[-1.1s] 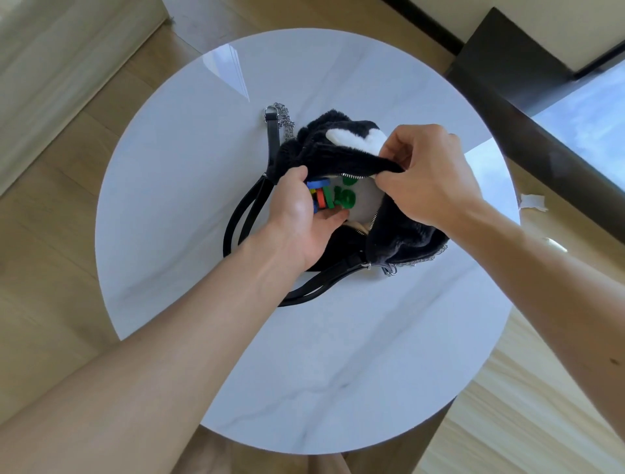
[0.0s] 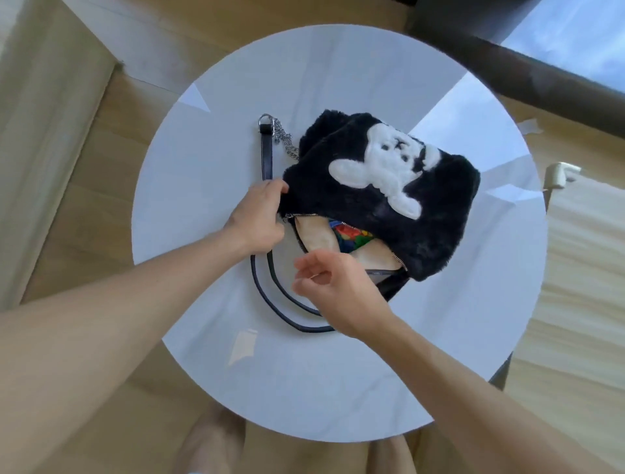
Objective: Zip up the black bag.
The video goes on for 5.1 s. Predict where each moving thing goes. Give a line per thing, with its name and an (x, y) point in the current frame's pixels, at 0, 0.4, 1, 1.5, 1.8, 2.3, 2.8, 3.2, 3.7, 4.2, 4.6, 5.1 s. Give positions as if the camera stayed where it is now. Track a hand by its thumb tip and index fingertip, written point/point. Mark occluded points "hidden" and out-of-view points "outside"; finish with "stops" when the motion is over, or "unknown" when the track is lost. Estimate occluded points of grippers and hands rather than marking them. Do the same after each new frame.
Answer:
black plush bag with white bear: (383, 193) (372, 197) (359, 193) (366, 194) (377, 197) (380, 199) (388, 203) (394, 203) (387, 197) (387, 199) (390, 200) (392, 201)
left hand: (274, 219)/(282, 190) (277, 215)/(278, 207) (271, 199)/(241, 207) (262, 188)/(238, 197) (279, 180)/(258, 188) (293, 202)/(300, 170) (343, 220)/(350, 206) (340, 221)/(348, 216) (343, 221)/(348, 216) (344, 221)/(354, 215) (353, 232)/(362, 216) (362, 226)/(365, 219)
right hand: (298, 280)/(294, 267) (278, 254)/(293, 234) (280, 216)/(276, 236) (331, 227)/(323, 258) (376, 241)/(370, 275) (390, 280)/(431, 271) (450, 262)/(449, 270) (409, 251)/(402, 266) (367, 237)/(359, 242) (367, 239)/(363, 249) (383, 234)/(374, 239) (399, 238)/(394, 265)

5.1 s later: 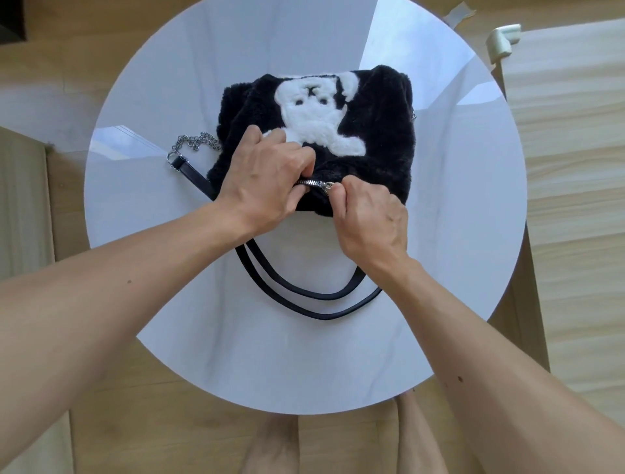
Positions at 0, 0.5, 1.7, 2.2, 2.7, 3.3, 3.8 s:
left hand: (302, 182)/(301, 174) (281, 204)/(283, 173) (312, 214)/(310, 171) (340, 189)/(341, 183) (289, 175)/(299, 157) (226, 199)/(218, 193) (302, 241)/(316, 195)
right hand: (340, 176)/(350, 205) (321, 186)/(321, 214) (358, 218)/(352, 244) (375, 214)/(368, 236) (387, 199)/(407, 191) (390, 182)/(394, 191) (378, 205)/(394, 182)

